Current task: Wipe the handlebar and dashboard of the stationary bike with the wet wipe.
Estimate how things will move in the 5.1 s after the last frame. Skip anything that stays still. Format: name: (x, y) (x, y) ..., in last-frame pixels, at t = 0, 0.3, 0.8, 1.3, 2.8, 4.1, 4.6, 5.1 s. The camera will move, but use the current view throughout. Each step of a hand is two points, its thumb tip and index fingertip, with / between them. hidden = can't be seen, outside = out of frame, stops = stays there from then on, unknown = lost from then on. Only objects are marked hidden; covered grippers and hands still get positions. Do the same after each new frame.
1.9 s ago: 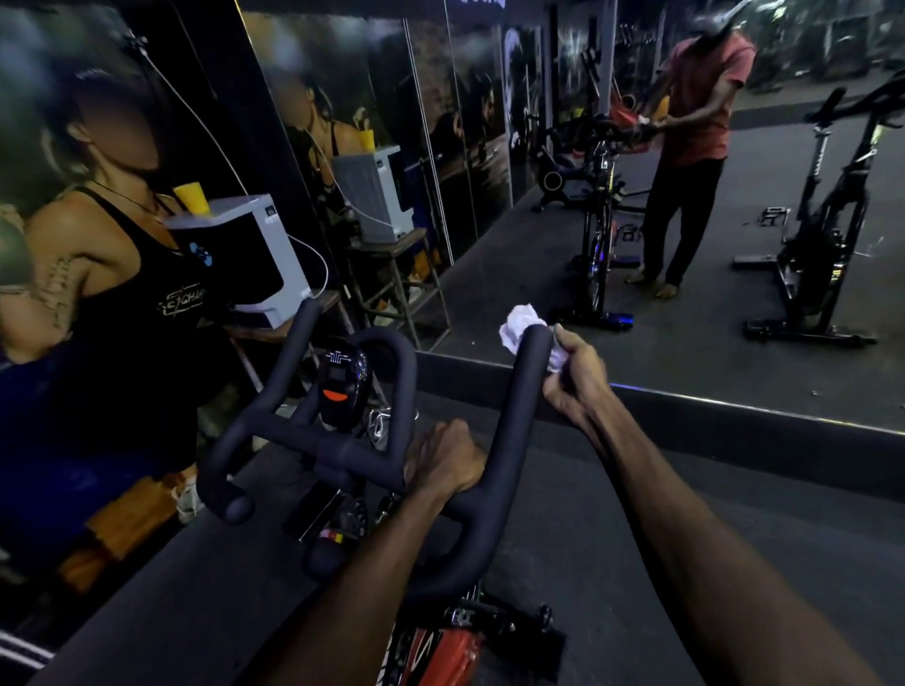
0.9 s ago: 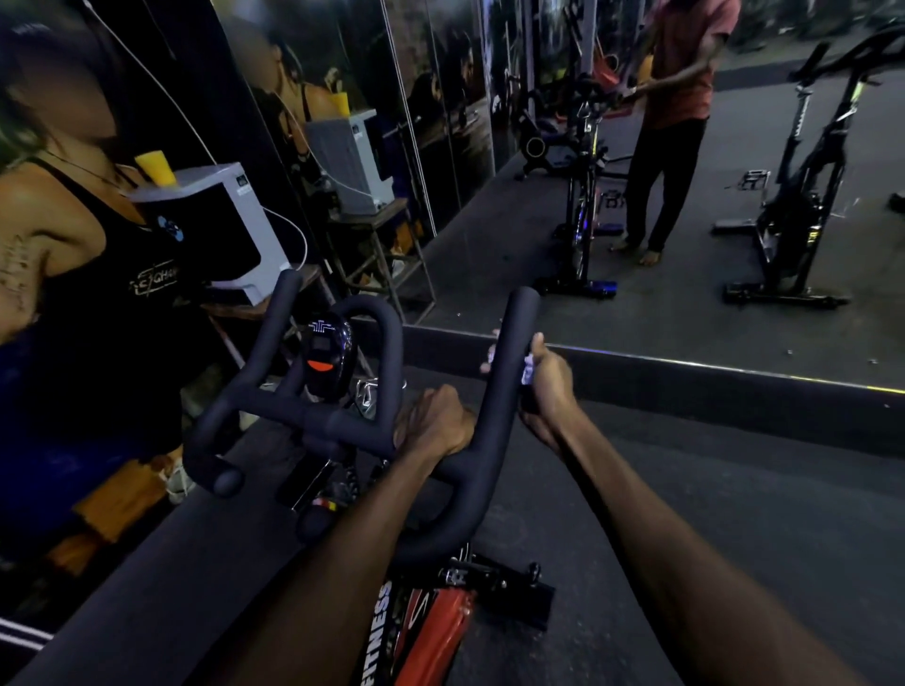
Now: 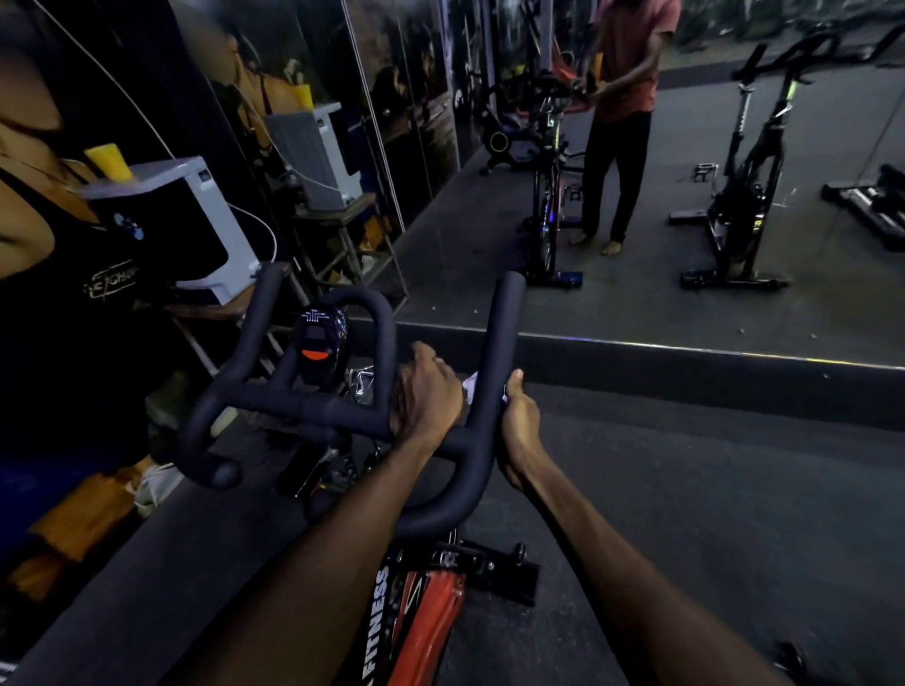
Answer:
white wet wipe: (472, 388) (502, 429) (455, 416) (414, 416) (426, 424) (342, 433) (387, 448) (434, 465)
left hand: (438, 361)/(435, 360) (437, 373)/(445, 366) (388, 408)/(407, 401) (329, 433)/(340, 401) (330, 434)/(328, 401) (354, 427)/(369, 434) unknown
right hand: (515, 370)/(469, 390) (505, 423)/(472, 446) (465, 437)/(469, 421) (412, 436)/(417, 423) (422, 402)/(426, 404) (406, 398)/(378, 379) (408, 388)/(384, 376) (412, 378)/(394, 373)

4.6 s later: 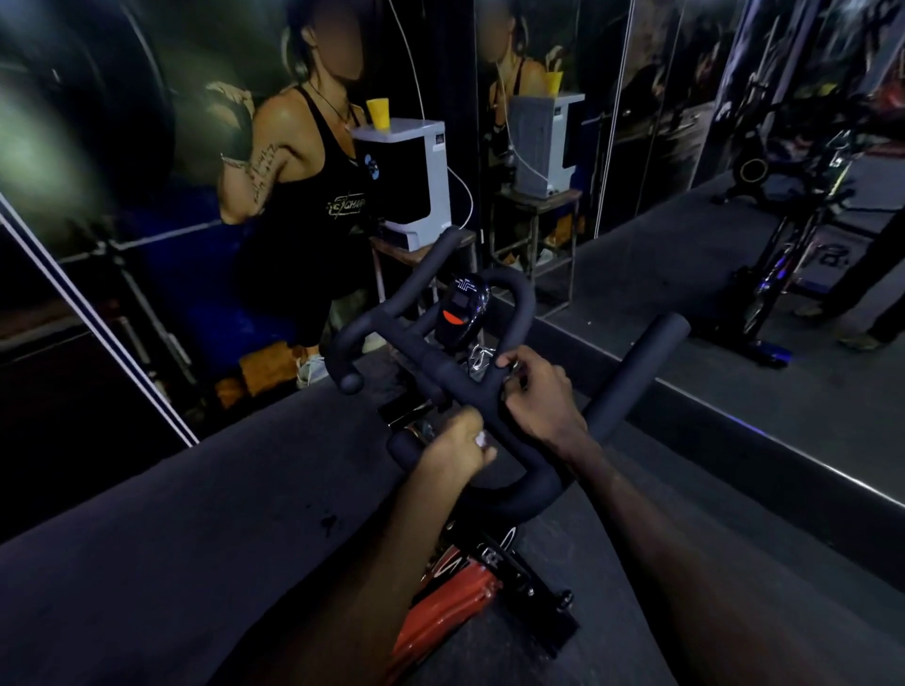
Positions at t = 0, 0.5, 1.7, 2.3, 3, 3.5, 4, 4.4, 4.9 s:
white wet wipe: (474, 426) (508, 463) (452, 404) (500, 422) (486, 363) (491, 363) (500, 323) (514, 300) (514, 278)
right hand: (516, 383)/(500, 363) (523, 376)/(510, 364) (523, 378)/(512, 366) (492, 398)/(481, 396) (505, 384)/(490, 354) (498, 359)/(488, 348) (503, 323)/(501, 327) (528, 296)/(515, 284) (523, 287)/(517, 288)

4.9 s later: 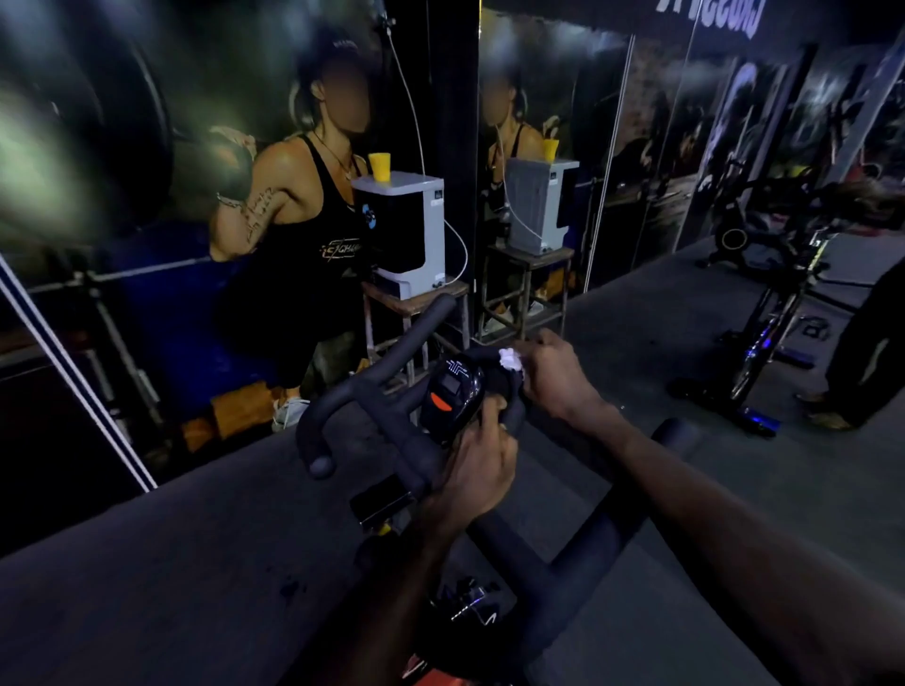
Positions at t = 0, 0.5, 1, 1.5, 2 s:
white wet wipe: (509, 359) (523, 360) (531, 404) (503, 481) (501, 463)
left hand: (507, 432)/(503, 396) (500, 429)/(503, 409) (485, 437)/(497, 423) (455, 401)/(471, 414) (435, 396)/(452, 391)
right hand: (519, 371)/(513, 370) (533, 358)/(531, 366) (525, 412)/(535, 427) (508, 482)/(498, 493) (509, 461)/(491, 442)

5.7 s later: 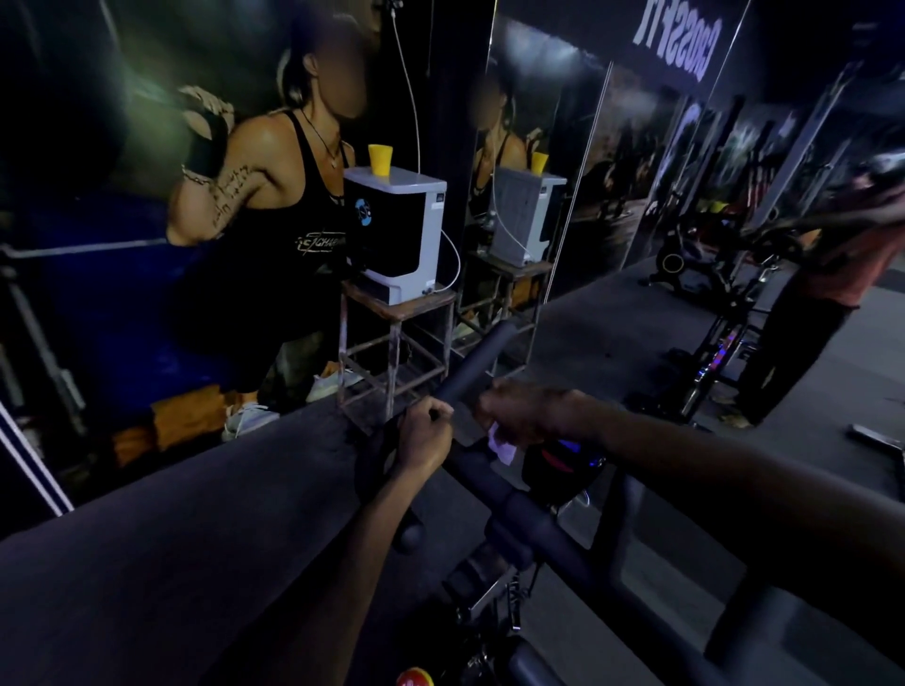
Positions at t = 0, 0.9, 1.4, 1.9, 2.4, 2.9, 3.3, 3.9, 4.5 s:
white wet wipe: (501, 446) (584, 391) (610, 407) (579, 416) (549, 425) (600, 440) (594, 464) (551, 495) (540, 537)
left hand: (441, 417)/(454, 417) (494, 419)/(505, 420) (493, 437)/(512, 438) (489, 448)/(505, 449) (490, 441)/(507, 451) (504, 453)/(519, 462) (505, 451)/(515, 459) (502, 454)/(517, 467) (466, 448)/(482, 461)
right hand: (497, 444)/(498, 438) (588, 409)/(591, 395) (624, 404)/(633, 400) (551, 483)/(550, 475) (553, 451)/(557, 440) (603, 451)/(607, 431) (593, 470)/(596, 451) (543, 491)/(574, 485) (549, 538)/(555, 521)

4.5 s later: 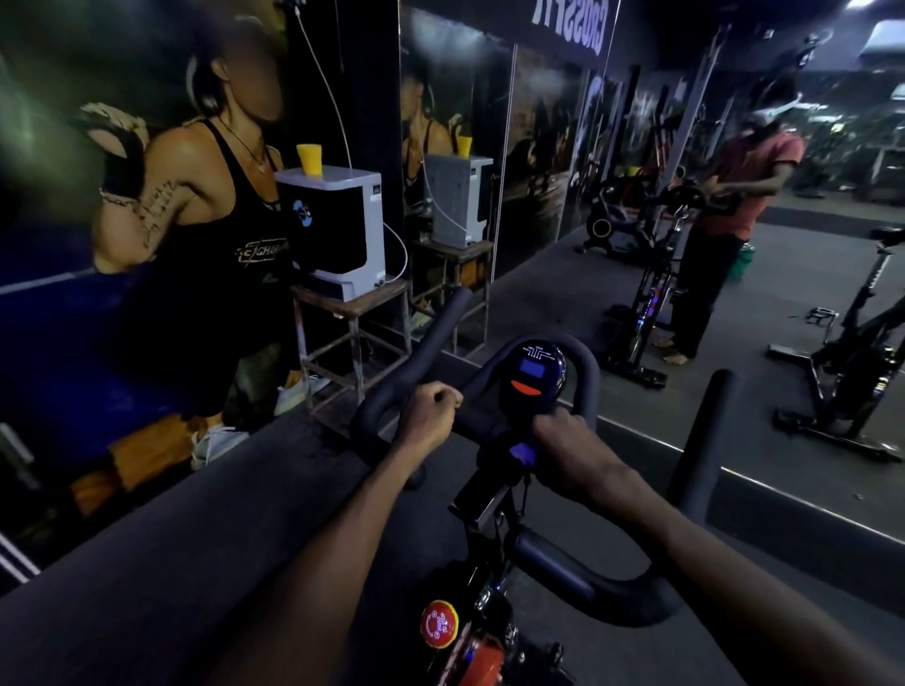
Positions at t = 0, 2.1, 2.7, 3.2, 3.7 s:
white wet wipe: (523, 453) (434, 422) (405, 391) (411, 387) (417, 382)
left hand: (447, 397)/(464, 404) (396, 392)/(409, 388) (371, 402)/(387, 383) (376, 402)/(391, 385) (401, 373)/(404, 380)
right hand: (530, 451)/(533, 438) (449, 420)/(448, 420) (412, 384)/(416, 387) unknown

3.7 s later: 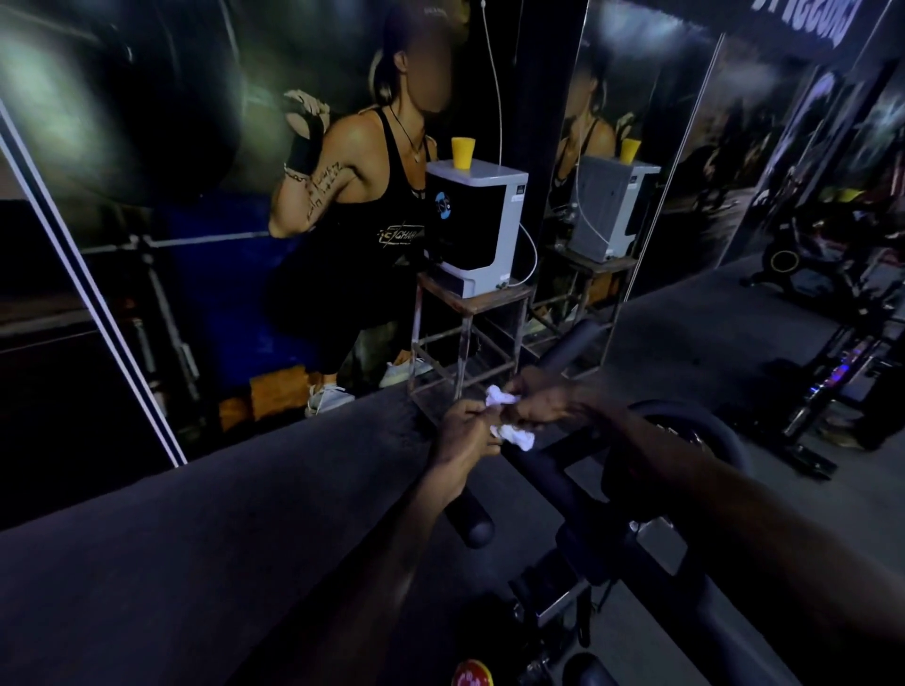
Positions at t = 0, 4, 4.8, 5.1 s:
white wet wipe: (509, 421) (524, 455) (516, 427) (490, 404)
left hand: (495, 406)/(495, 416) (519, 449)/(530, 461) (490, 421)/(500, 426) (477, 403)/(483, 407)
right hand: (500, 424)/(513, 421) (538, 417)/(541, 433) (525, 423)/(538, 434) (483, 401)/(493, 410)

